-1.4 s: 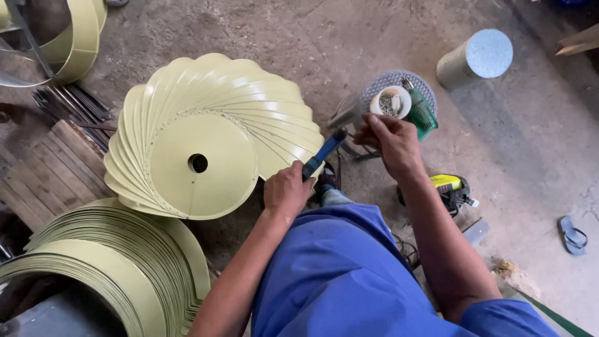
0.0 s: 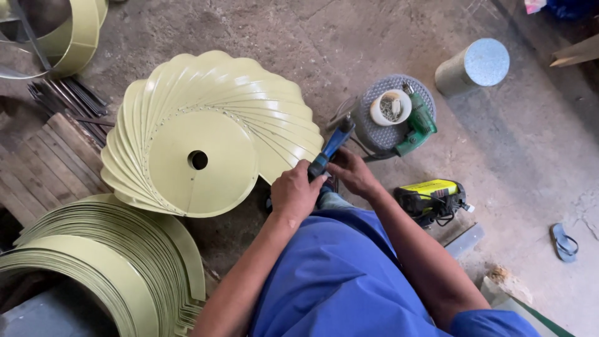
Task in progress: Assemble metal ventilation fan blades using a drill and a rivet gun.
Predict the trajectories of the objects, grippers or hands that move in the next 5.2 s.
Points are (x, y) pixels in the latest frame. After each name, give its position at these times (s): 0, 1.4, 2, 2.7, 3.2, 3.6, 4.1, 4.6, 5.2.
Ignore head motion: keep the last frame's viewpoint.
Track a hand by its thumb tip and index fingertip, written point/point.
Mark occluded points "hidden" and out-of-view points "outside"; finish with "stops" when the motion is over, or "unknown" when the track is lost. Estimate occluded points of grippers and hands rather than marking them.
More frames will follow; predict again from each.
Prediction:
blue hand rivet gun: (330, 150) (337, 149) (352, 115) (394, 117) (405, 107) (404, 131) stops
pale yellow ventilator fan assembly: (206, 136) (206, 136) (206, 136) (206, 136) (206, 136) (206, 136) (206, 136) (206, 136) (169, 153)
left hand: (326, 177)/(309, 171) (322, 106)/(320, 103) (347, 127)/(332, 144) (259, 256)/(250, 265) (253, 281)/(251, 288) (240, 243)/(247, 243) (306, 188)/(304, 192) (306, 195)/(304, 199) (143, 224)/(160, 224)
right hand: (327, 165)/(324, 152) (339, 154)/(340, 145) (379, 118)/(347, 103) (383, 113)/(406, 104) (387, 106)/(420, 86) (300, 113)/(307, 106) (429, 96)/(440, 103) (389, 99)/(395, 96) (217, 109)/(232, 98)

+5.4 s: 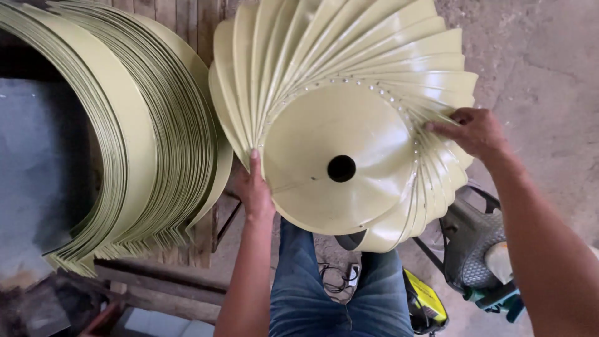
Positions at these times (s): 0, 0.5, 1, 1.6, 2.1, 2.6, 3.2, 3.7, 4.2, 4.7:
curved pale yellow metal blade: (126, 108) (126, 108) (126, 108) (126, 108) (126, 108) (126, 108) (128, 118) (85, 130) (414, 284) (396, 260)
left hand: (253, 153)/(258, 147) (253, 153)/(262, 159) (254, 151)/(258, 145) (255, 148)/(257, 141) (239, 145)/(239, 150) (160, 183)/(117, 176) (130, 170)/(122, 167) (164, 242)/(161, 242) (318, 328)/(316, 323) (327, 226)/(334, 220)
right hand: (429, 128)/(445, 123) (433, 106)/(461, 92) (428, 120)/(450, 101) (467, 148)/(504, 131) (413, 238)/(420, 230) (407, 284)/(414, 277) (348, 286)/(358, 277) (353, 290)/(365, 276) (440, 295)/(430, 273) (414, 275)/(395, 267)

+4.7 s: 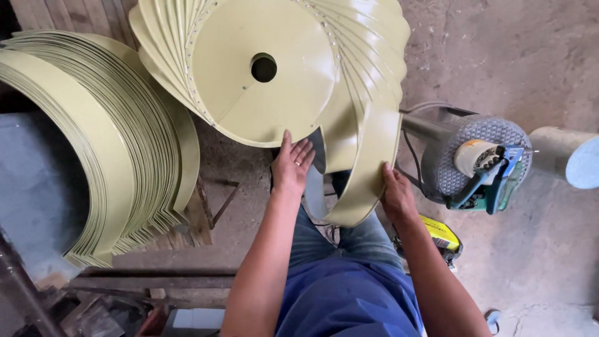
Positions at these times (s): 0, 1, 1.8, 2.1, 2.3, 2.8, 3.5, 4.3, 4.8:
curved pale yellow metal blade: (374, 164) (338, 138) (330, 140) stops
left hand: (289, 134)/(301, 137) (278, 120)/(290, 123) (280, 119)/(286, 120) (280, 119)/(286, 123) stops
right hand: (389, 164)/(373, 167) (344, 136)/(364, 103) (332, 129)/(354, 93) (333, 129)/(352, 94) (331, 129)/(350, 94) (329, 130)/(347, 94) stops

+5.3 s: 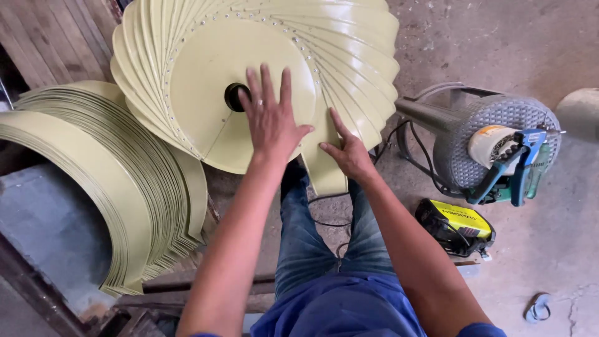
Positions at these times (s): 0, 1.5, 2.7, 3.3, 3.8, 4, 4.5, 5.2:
green electric drill: (533, 174) (533, 174) (533, 174) (533, 174) (546, 185) (541, 276) (482, 215) (301, 112)
curved pale yellow metal blade: (323, 155) (324, 146) (322, 144) (323, 147) (319, 146) (321, 149) (321, 153) (309, 154)
left hand: (310, 129)/(284, 69) (309, 129)/(287, 59) (304, 130)/(277, 60) (302, 131)/(272, 58) (301, 128)/(270, 54) (304, 128)/(278, 50) (308, 134)/(288, 56) (302, 138)/(289, 66)
right hand: (321, 148)/(333, 109) (330, 154)/(346, 140) (494, 175)/(498, 175) (490, 192)/(491, 192) (523, 202)/(514, 200) (512, 290)/(501, 277) (500, 240)/(496, 214) (352, 143)/(371, 122)

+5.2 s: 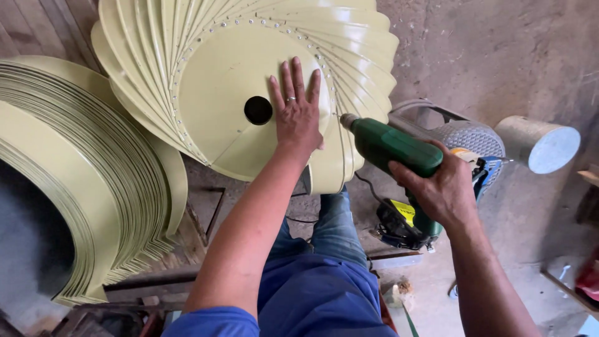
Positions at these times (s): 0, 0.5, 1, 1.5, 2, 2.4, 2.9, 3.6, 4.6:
green electric drill: (401, 155) (398, 152) (395, 132) (384, 124) (410, 129) (406, 130) (408, 124) (393, 115) (384, 112)
right hand: (396, 166)/(409, 145) (394, 163)/(408, 139) (388, 145)/(406, 130) (376, 145)/(401, 122) (411, 143)/(424, 127) (405, 146)/(416, 131) (405, 138)/(416, 124) (387, 140)/(407, 116) (374, 142)/(394, 113)

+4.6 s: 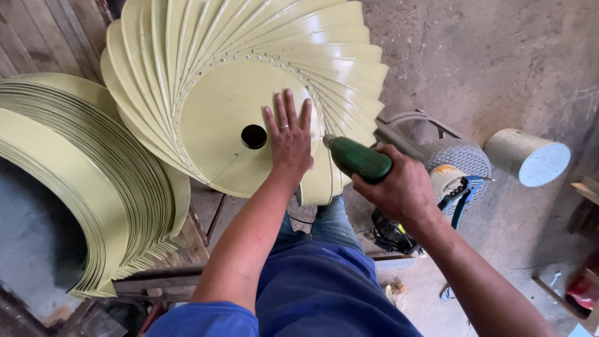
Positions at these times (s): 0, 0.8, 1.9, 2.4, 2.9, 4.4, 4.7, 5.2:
blue hand rivet gun: (462, 195) (462, 195) (462, 195) (462, 195) (462, 195) (462, 195) (469, 195) (392, 205)
green electric drill: (361, 161) (358, 162) (350, 158) (357, 161) (475, 240) (477, 196) stops
curved pale yellow metal blade: (316, 177) (317, 177) (314, 179) (316, 179) (319, 180) (303, 186) (317, 184) (322, 182)
left hand: (307, 163)/(306, 98) (307, 162)/(306, 98) (307, 161)/(304, 95) (306, 163)/(304, 94) (308, 163)/(302, 92) (287, 167)/(268, 90) (300, 164)/(287, 89) (318, 152)/(306, 91)
right hand: (356, 179)/(375, 150) (354, 179)/(372, 155) (345, 171)/(365, 149) (350, 172)/(371, 151) (477, 250)/(483, 235) (474, 193)/(479, 198) (440, 186)/(460, 188) (389, 195)/(374, 172)

